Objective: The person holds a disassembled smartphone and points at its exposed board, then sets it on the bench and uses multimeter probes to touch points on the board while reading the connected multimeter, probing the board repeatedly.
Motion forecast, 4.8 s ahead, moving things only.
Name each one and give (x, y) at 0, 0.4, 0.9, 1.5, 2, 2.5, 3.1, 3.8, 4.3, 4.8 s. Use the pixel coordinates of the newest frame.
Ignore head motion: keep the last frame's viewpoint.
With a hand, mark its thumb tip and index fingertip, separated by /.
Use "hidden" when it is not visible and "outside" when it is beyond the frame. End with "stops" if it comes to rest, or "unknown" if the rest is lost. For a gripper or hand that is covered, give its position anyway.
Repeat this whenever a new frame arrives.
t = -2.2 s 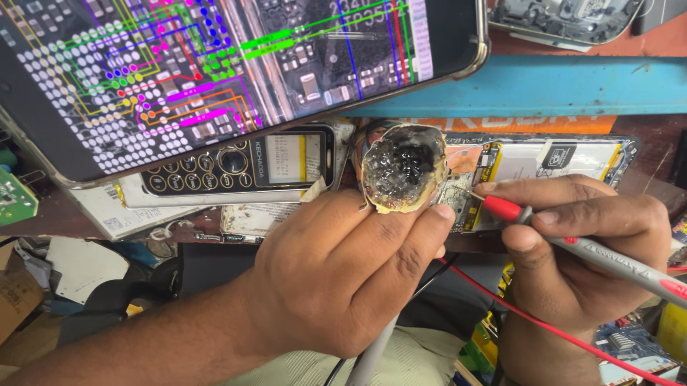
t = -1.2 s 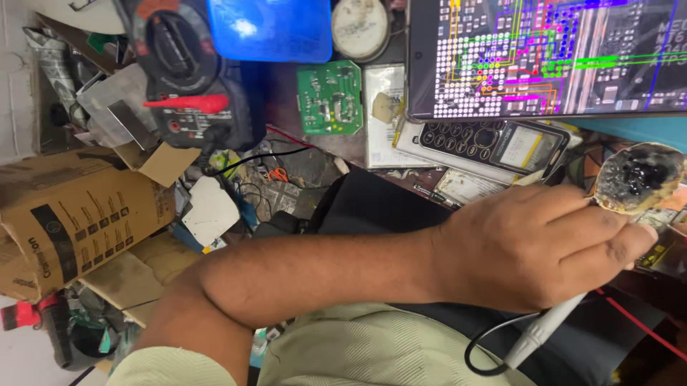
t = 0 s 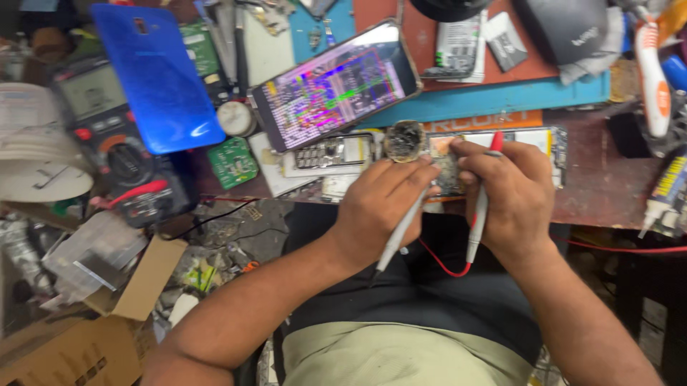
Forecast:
grey multimeter probe with red tip and red lead: (481, 204) (477, 187) (519, 184) (487, 178) (541, 190) (547, 178) (555, 188) stops
grey multimeter probe with black lead: (405, 223) (407, 221) (404, 221) (407, 226) (406, 228) (402, 228) (404, 234) stops
right hand: (465, 165)/(465, 161) (457, 164)/(460, 152) (496, 152)/(497, 146) (465, 149)/(471, 152) (523, 156)/(511, 144) (502, 154)/(520, 139) (497, 169)/(509, 170) stops

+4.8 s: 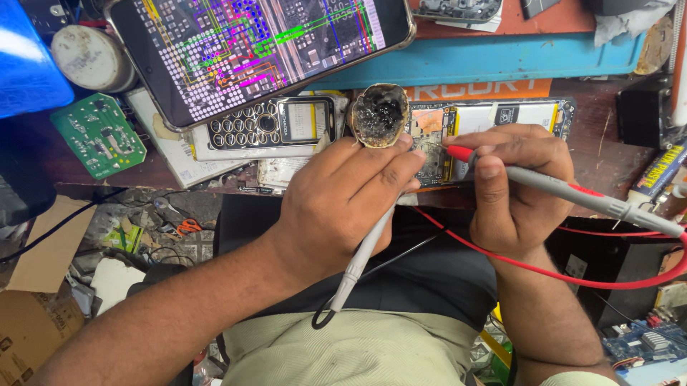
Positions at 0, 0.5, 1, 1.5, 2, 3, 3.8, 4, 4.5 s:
grey multimeter probe with red tip and red lead: (555, 188) (557, 186) (558, 185) (531, 149) (540, 154) (532, 157) (522, 155) stops
grey multimeter probe with black lead: (368, 244) (369, 246) (371, 244) (392, 222) (388, 221) (407, 261) outside outside outside
left hand: (406, 180)/(418, 155) (407, 180)/(418, 155) (405, 178)/(418, 152) (419, 175)/(425, 149) (403, 178)/(424, 146) (416, 209)/(428, 190) outside outside outside
right hand: (487, 153)/(496, 152) (486, 151)/(497, 150) (492, 152)/(503, 150) (509, 145)/(495, 150) (499, 135)/(508, 139) (509, 128)/(517, 109) (502, 134)/(508, 110) (499, 134)/(508, 110) (503, 135)/(513, 108)

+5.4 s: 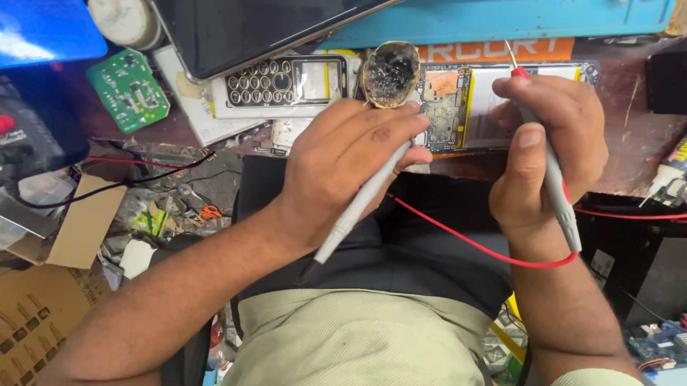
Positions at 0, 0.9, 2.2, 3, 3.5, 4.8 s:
grey multimeter probe with red tip and red lead: (547, 161) (551, 154) (570, 143) stops
left hand: (422, 160)/(418, 123) (431, 146)/(427, 107) (433, 144)/(426, 107) stops
right hand: (529, 127)/(515, 91) (509, 119)/(532, 93) (500, 123)/(550, 124) (496, 122)/(511, 131) (501, 124)/(543, 126) (498, 124)/(517, 132)

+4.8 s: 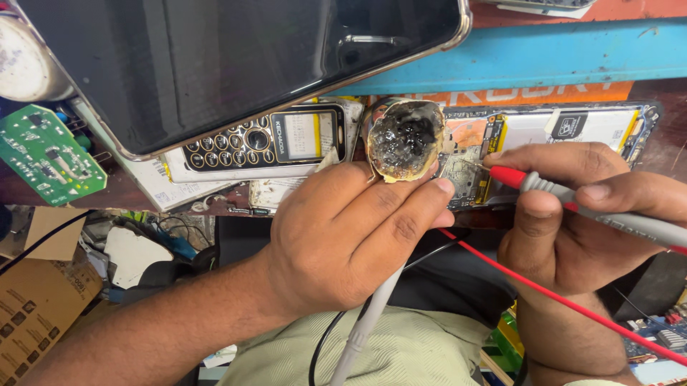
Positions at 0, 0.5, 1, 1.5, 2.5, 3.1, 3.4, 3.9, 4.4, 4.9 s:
grey multimeter probe with red tip and red lead: (612, 216) (609, 214) (610, 203) (523, 139) (573, 155) (581, 166) (579, 153) stops
grey multimeter probe with black lead: (377, 303) (376, 304) (379, 307) (399, 268) (396, 251) (395, 252) (393, 254) (394, 254) stops
right hand: (526, 184)/(545, 188) (524, 183)/(556, 189) (540, 179)/(567, 173) (542, 147)/(503, 141) (516, 150)/(512, 145) (512, 161)/(530, 146) (515, 148)/(545, 149) (516, 148)/(561, 144) (515, 150)/(562, 148) (515, 151)/(555, 154)

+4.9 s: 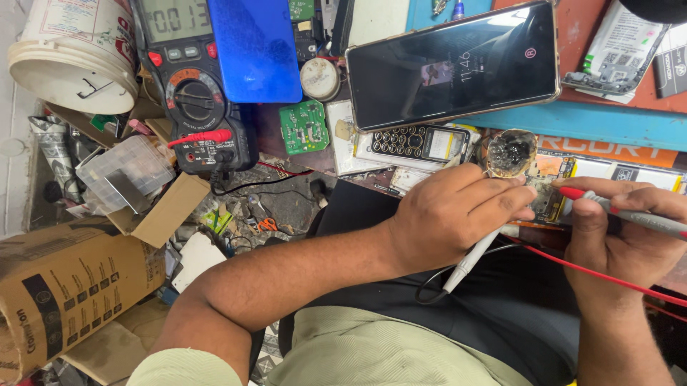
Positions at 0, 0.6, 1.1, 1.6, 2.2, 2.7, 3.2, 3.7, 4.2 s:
grey multimeter probe with red tip and red lead: (635, 217) (664, 230) (673, 293) (631, 272) (615, 278) (616, 275) stops
right hand: (582, 207)/(618, 214) (575, 202)/(619, 213) (613, 228)/(660, 225) (563, 231)/(613, 238) (563, 229)/(611, 247) (564, 228)/(611, 248) (565, 227)/(613, 247) (565, 228)/(617, 251) (567, 228)/(616, 253)

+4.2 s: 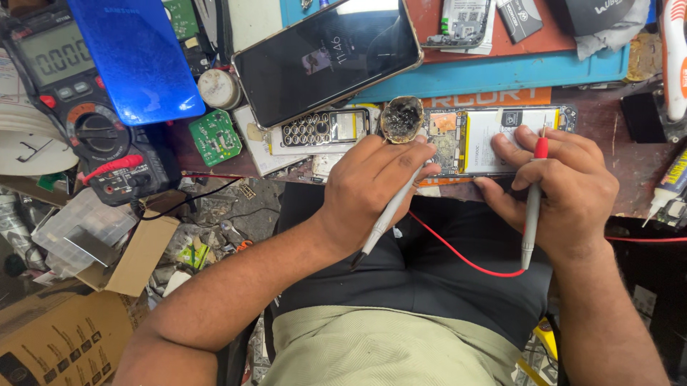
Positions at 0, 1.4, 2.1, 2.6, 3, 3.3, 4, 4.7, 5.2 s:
grey multimeter probe with red tip and red lead: (534, 204) (526, 206) (526, 206) (525, 205) (525, 205) (526, 206) (527, 206) (554, 212) (541, 205)
grey multimeter probe with black lead: (391, 210) (417, 238) (418, 240) (419, 240) (420, 241) (418, 241) (420, 240) (395, 268) (389, 199)
left hand: (430, 171)/(429, 147) (428, 196)/(436, 172) (426, 198)/(435, 172) (427, 199)/(435, 173) (429, 198)/(439, 171) (428, 197)/(438, 171) (428, 196)/(436, 174) (428, 213)/(424, 199) (436, 178)/(430, 150)
right hand: (485, 173)/(524, 184) (481, 175)/(523, 185) (481, 175)/(522, 185) (482, 175)/(522, 184) (482, 173)/(523, 185) (481, 174)/(522, 186) (483, 173)/(523, 184) (506, 193)/(527, 179) (519, 171)/(504, 139)

